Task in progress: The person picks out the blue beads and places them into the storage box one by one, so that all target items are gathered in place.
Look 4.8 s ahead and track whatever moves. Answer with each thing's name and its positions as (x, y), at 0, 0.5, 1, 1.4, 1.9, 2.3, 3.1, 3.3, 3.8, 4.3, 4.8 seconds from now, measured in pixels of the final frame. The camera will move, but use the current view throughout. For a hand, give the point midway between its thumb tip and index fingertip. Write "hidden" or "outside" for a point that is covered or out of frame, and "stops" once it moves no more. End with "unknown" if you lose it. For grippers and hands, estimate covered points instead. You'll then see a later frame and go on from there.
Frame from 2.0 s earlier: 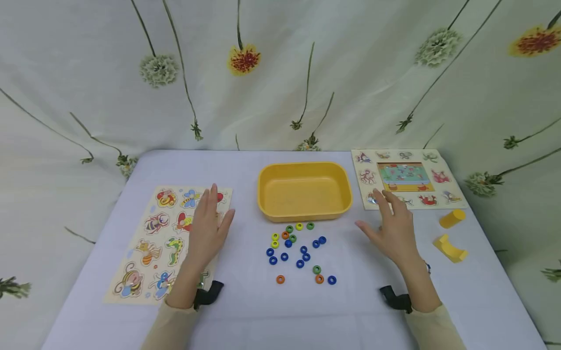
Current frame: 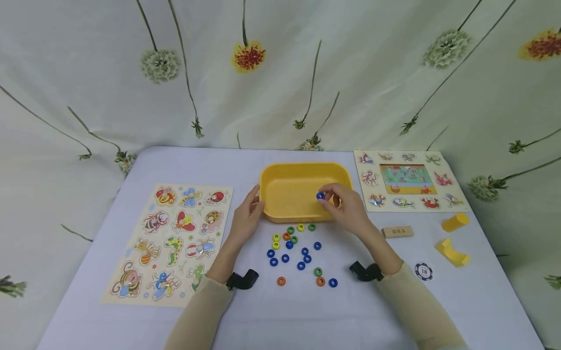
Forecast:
blue bead: (320, 195) (296, 191) stops
blue bead: (317, 245) (317, 245) (317, 245) (317, 245) (317, 245) (317, 245) (307, 186) (303, 188) (300, 192) stops
right hand: (308, 199) (284, 190) (295, 188) (305, 224) (303, 242) (304, 245) (294, 188) (291, 189) (292, 189) (303, 226) (293, 244)

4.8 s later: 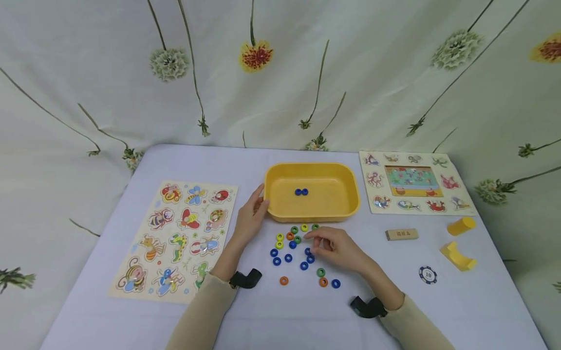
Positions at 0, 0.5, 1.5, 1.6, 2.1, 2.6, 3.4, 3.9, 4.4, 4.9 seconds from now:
blue bead: (308, 251) (308, 251) (313, 186) (311, 189) stops
blue bead: (310, 259) (310, 259) (310, 259) (310, 259) (310, 259) (310, 259) (310, 262) (315, 240) (320, 189) (305, 196)
right hand: (297, 244) (295, 251) (300, 188) (300, 190) (304, 188) (309, 229) (295, 262) (302, 242) (307, 190) (293, 198)

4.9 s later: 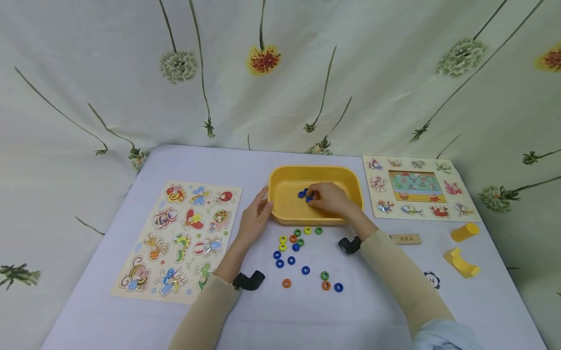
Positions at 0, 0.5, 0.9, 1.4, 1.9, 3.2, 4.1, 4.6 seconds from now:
blue bead: (306, 270) (306, 270) (306, 270) (306, 270) (306, 270) (313, 197) stops
right hand: (297, 200) (307, 202) (308, 239) (295, 260) (293, 268) (302, 197) (279, 257) (278, 261)

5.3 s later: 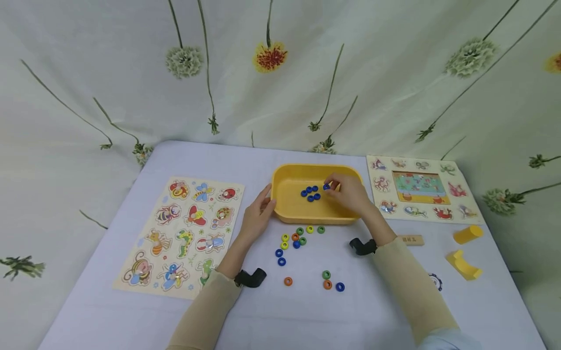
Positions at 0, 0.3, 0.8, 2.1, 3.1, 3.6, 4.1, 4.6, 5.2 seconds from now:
blue bead: (296, 244) (296, 244) (296, 244) (298, 245) (299, 233) (323, 196) stops
right hand: (313, 188) (311, 193) (303, 213) (282, 246) (287, 231) (311, 199) (302, 213) (268, 261) (269, 263)

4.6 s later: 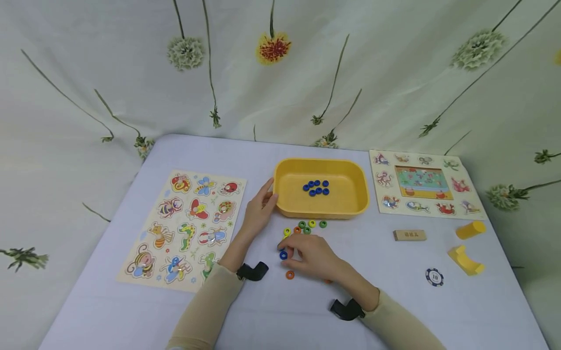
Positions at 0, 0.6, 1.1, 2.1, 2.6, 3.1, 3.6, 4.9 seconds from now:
blue bead: (283, 256) (283, 256) (318, 194) stops
blue bead: (281, 246) (281, 246) (281, 246) (281, 246) (281, 246) (281, 245) (281, 240) (324, 194)
right hand: (270, 256) (271, 257) (302, 198) (290, 217) (268, 245) (268, 245) (271, 239) (333, 215)

